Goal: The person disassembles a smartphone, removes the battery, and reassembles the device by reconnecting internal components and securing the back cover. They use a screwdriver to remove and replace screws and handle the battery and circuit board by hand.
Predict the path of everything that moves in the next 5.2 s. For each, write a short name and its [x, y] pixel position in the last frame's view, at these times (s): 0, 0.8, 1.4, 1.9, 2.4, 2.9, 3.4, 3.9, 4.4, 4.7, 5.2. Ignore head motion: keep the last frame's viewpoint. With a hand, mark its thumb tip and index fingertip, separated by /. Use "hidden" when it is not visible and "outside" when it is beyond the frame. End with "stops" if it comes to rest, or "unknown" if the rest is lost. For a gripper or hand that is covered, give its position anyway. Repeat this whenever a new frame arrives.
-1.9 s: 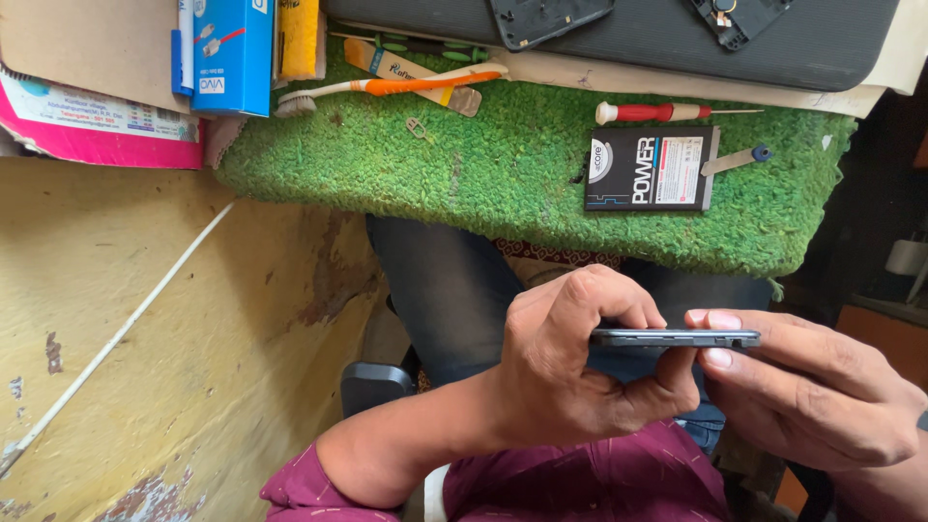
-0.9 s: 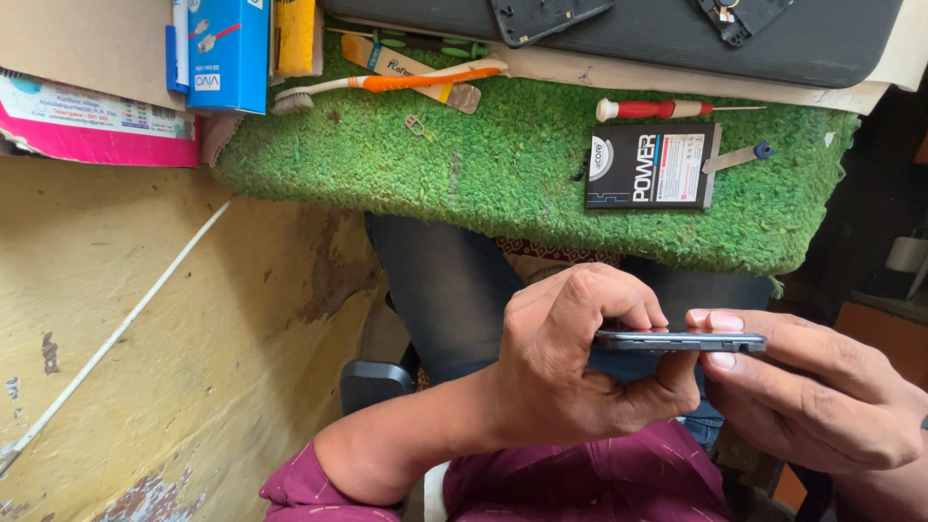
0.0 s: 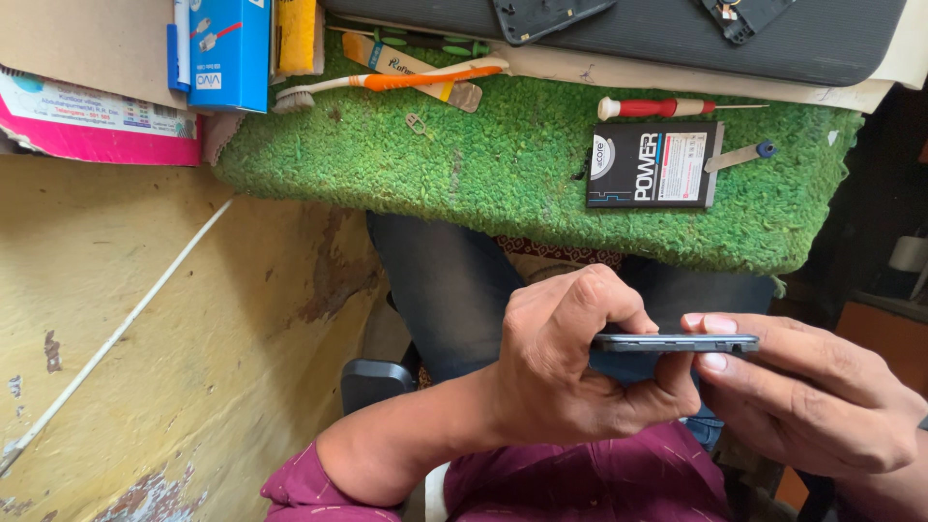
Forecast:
opened black smartphone: [674, 342] [666, 303] [649, 327] [628, 312] [643, 333] [654, 323] [665, 298] [682, 319] [660, 293] [512, 159] [499, 138]
left hand: [695, 348]/[637, 316] [689, 325]/[643, 283] [673, 319]/[643, 260] [658, 289]/[629, 230] [671, 315]/[653, 249] [689, 303]/[673, 258] [630, 254]/[705, 234] [669, 281]/[715, 214] [618, 234]/[701, 235] [421, 137]/[546, 105] [410, 125]/[519, 71]
right hand: [696, 369]/[709, 351] [718, 308]/[726, 286] [719, 290]/[718, 259] [689, 337]/[675, 295] [701, 317]/[686, 315] [711, 290]/[692, 292] [721, 275]/[684, 258] [730, 278]/[689, 257] [721, 261]/[691, 246] [832, 170]/[831, 157] [660, 229]/[685, 139]

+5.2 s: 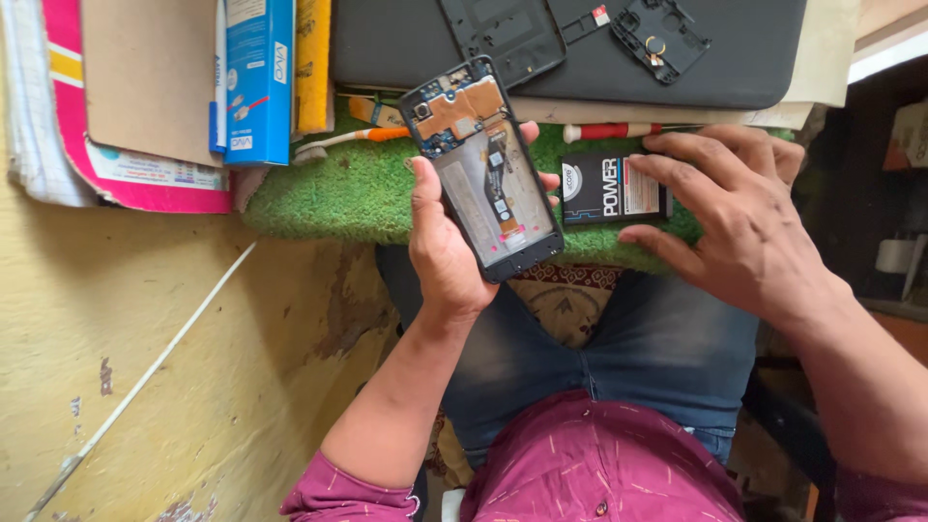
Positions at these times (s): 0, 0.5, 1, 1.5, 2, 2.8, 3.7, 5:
opened black smartphone: [483, 170] [480, 180] [547, 200] [552, 195] [567, 196] [569, 197] [577, 209] [590, 238]
black POWER battery: [616, 187] [629, 183] [638, 188] [620, 209] [589, 220] [582, 221] [587, 232] [587, 263]
small fingerprint sensor with flex cable: [655, 46] [655, 46] [655, 46] [655, 46] [655, 46] [655, 46] [655, 46] [641, 59]
left hand: [410, 164]/[495, 117] [405, 175]/[490, 123] [495, 205]/[555, 148] [549, 233]/[552, 140] [576, 233]/[562, 147] [575, 227]/[567, 173] [568, 221]/[575, 194] [559, 212]/[581, 211]
right hand: [627, 236]/[636, 160] [631, 207]/[638, 173] [624, 237]/[661, 218] [649, 223]/[668, 153] [617, 238]/[625, 189] [630, 240]/[619, 203] [631, 262]/[626, 227] [631, 63]/[629, 46]

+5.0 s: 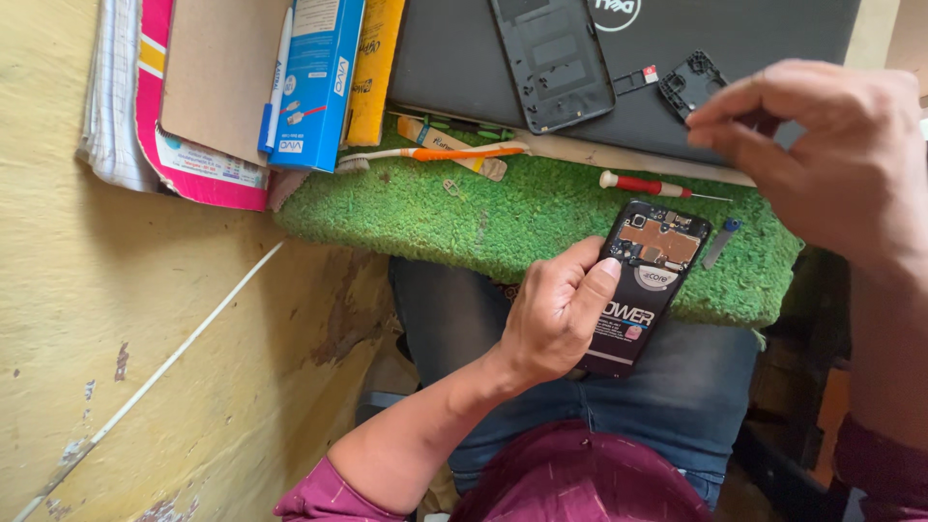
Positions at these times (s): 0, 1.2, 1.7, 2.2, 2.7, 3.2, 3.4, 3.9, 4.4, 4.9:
opened black smartphone: [638, 289] [631, 306] [633, 307] [628, 308] [628, 312] [628, 311] [629, 312] [628, 307] [638, 298] [638, 297]
black POWER battery: [631, 312] [627, 328] [629, 328] [625, 329] [626, 335] [626, 334] [627, 335] [632, 331] [644, 316] [646, 320]
small fingerprint sensor with flex cable: [692, 125] [637, 261] [649, 259] [646, 265] [637, 268] [634, 269] [635, 268] [632, 270] [637, 284] [641, 288]
left hand: [612, 261]/[629, 261] [623, 271]/[616, 280] [622, 272]/[620, 277] [623, 277]/[616, 278] [620, 276]/[616, 280] [621, 275]/[614, 276] [621, 277]/[617, 278] [631, 282]/[627, 267] [635, 296]/[631, 272] [636, 297]/[635, 269]
right hand: [699, 134]/[699, 118] [658, 264]/[653, 242] [669, 253]/[661, 238] [671, 265]/[664, 248] [658, 271]/[651, 251] [653, 283]/[647, 254] [656, 280]/[653, 255] [652, 280]/[653, 255] [653, 291]/[657, 267] [655, 294]/[660, 270]

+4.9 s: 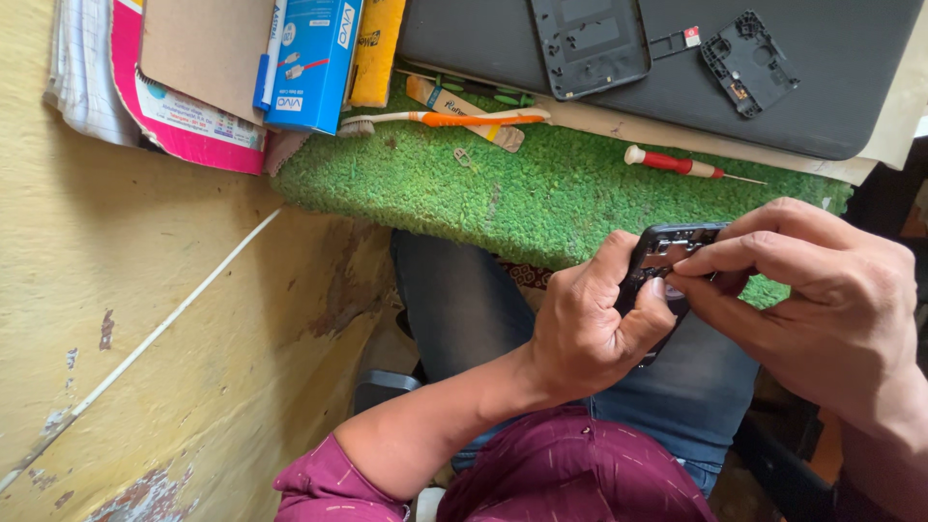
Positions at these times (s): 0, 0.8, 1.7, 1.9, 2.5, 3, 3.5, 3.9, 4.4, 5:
opened black smartphone: [664, 283] [669, 272] [662, 295] [662, 286] [677, 270] [714, 304] [739, 371] stops
black POWER battery: [671, 307] hidden [662, 319] [661, 309] [682, 301] [733, 327] [771, 382] stops
small fingerprint sensor with flex cable: [666, 273] [667, 285] [666, 262] [666, 243] [671, 237] [688, 261] [689, 334] [689, 338] stops
left hand: [662, 283]/[663, 252] [663, 294]/[651, 267] [658, 273]/[657, 248] [650, 256]/[654, 231] [645, 267]/[658, 230] [683, 334]/[659, 230] [677, 343]/[700, 329] [676, 345]/[694, 334] [685, 358]/[697, 348] [679, 355]/[691, 341]
right hand: [682, 280]/[690, 254] [682, 293]/[693, 268] [682, 271]/[687, 247] [701, 248]/[700, 224] [622, 372]/[685, 238] [706, 406]/[706, 259] [777, 466]/[700, 334] [781, 463]/[697, 337] [776, 454]/[696, 341] [776, 457]/[700, 359]

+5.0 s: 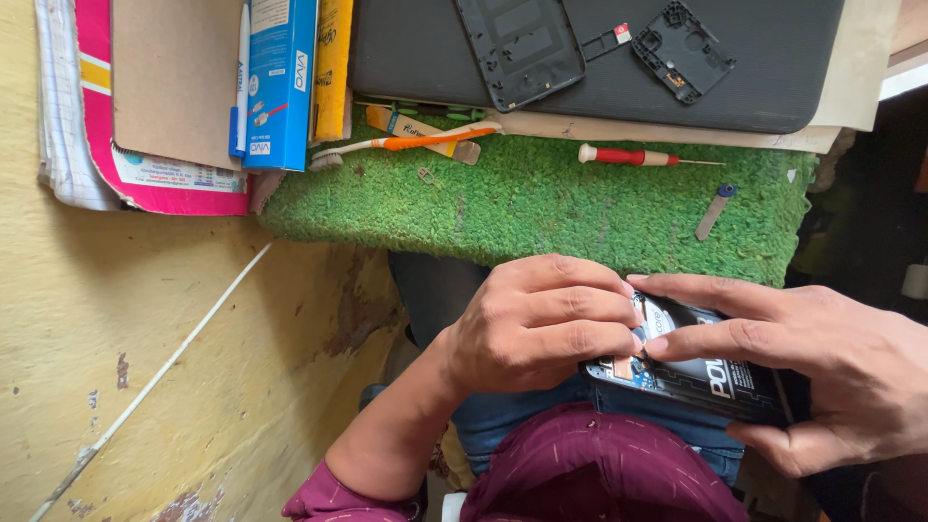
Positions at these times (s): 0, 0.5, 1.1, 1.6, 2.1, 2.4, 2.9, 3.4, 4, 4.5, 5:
opened black smartphone: [689, 358] [688, 363] [691, 366] [687, 367] [693, 363] [673, 266] [623, 253] [633, 278] [632, 281] [641, 281] [650, 284]
black POWER battery: [716, 370] [715, 374] [718, 380] [714, 381] [721, 366] [703, 290] [634, 279] [638, 304] [636, 313] [645, 312] [649, 319]
small fingerprint sensor with flex cable: [641, 335] [640, 333] [641, 335] [639, 336] [644, 341] [642, 253] [608, 226] [635, 252] [635, 267] [645, 279] [644, 281]
left hand: [626, 348]/[629, 335] [623, 358]/[630, 342] [622, 366]/[631, 342] [629, 363]/[631, 342] [620, 335]/[631, 323] [568, 245]/[566, 180] [597, 248]/[600, 203] [624, 273]/[618, 219] [632, 284]/[623, 229] [639, 291]/[627, 240] [649, 300]/[635, 252]
right hand: [746, 440]/[656, 349] [749, 444]/[657, 349] [753, 449]/[654, 361] [745, 450]/[647, 363] [740, 442]/[668, 348] [685, 349]/[720, 243] [598, 329]/[669, 223] [665, 265]/[688, 237] [673, 282]/[718, 226] [683, 292]/[725, 233] [681, 294]/[699, 246]

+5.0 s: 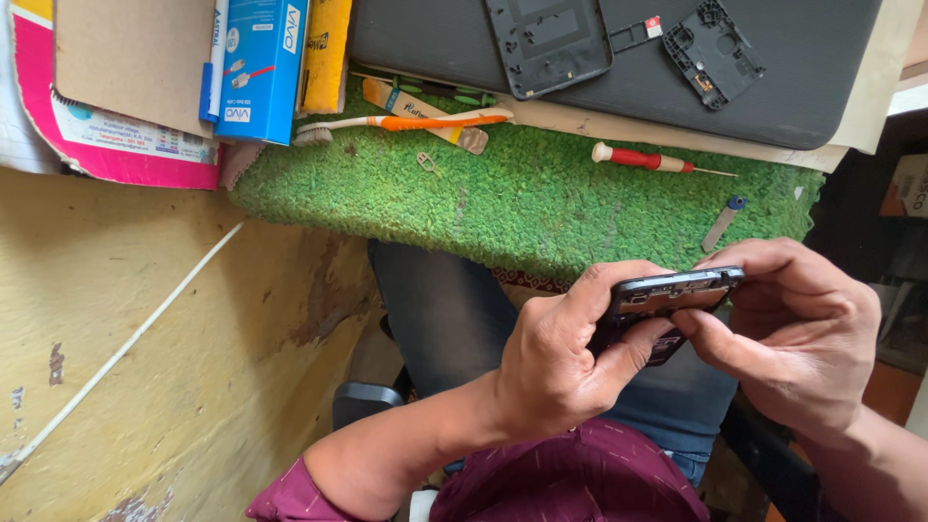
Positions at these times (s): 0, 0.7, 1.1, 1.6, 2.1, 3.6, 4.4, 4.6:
opened black smartphone: [663, 307] [647, 313] [645, 313] [640, 315] [631, 320] [578, 265] [431, 201] [423, 214]
black POWER battery: [660, 345] [649, 351] [641, 347] [636, 343] [629, 345] [573, 289] [433, 228] [423, 239]
red and white screwdriver: [650, 161] [650, 161] [650, 161] [650, 161] [650, 161] [650, 161] [738, 147] [643, 163]
small fingerprint sensor with flex cable: [656, 304] [653, 306] [651, 292] [648, 281] [639, 281] [585, 212] [427, 140] [420, 156]
left hand: [665, 327]/[656, 276] [653, 325]/[644, 260] [648, 314]/[643, 251] [651, 303]/[648, 248] [637, 288]/[635, 257] [565, 225]/[566, 175] [407, 156]/[397, 92] [402, 172]/[392, 109]
right hand: [689, 319]/[712, 271] [677, 308]/[680, 272] [676, 300]/[673, 270] [684, 296]/[673, 259] [685, 289]/[670, 259] [776, 175]/[777, 159] [718, 169]/[759, 138] [632, 183]/[677, 142]

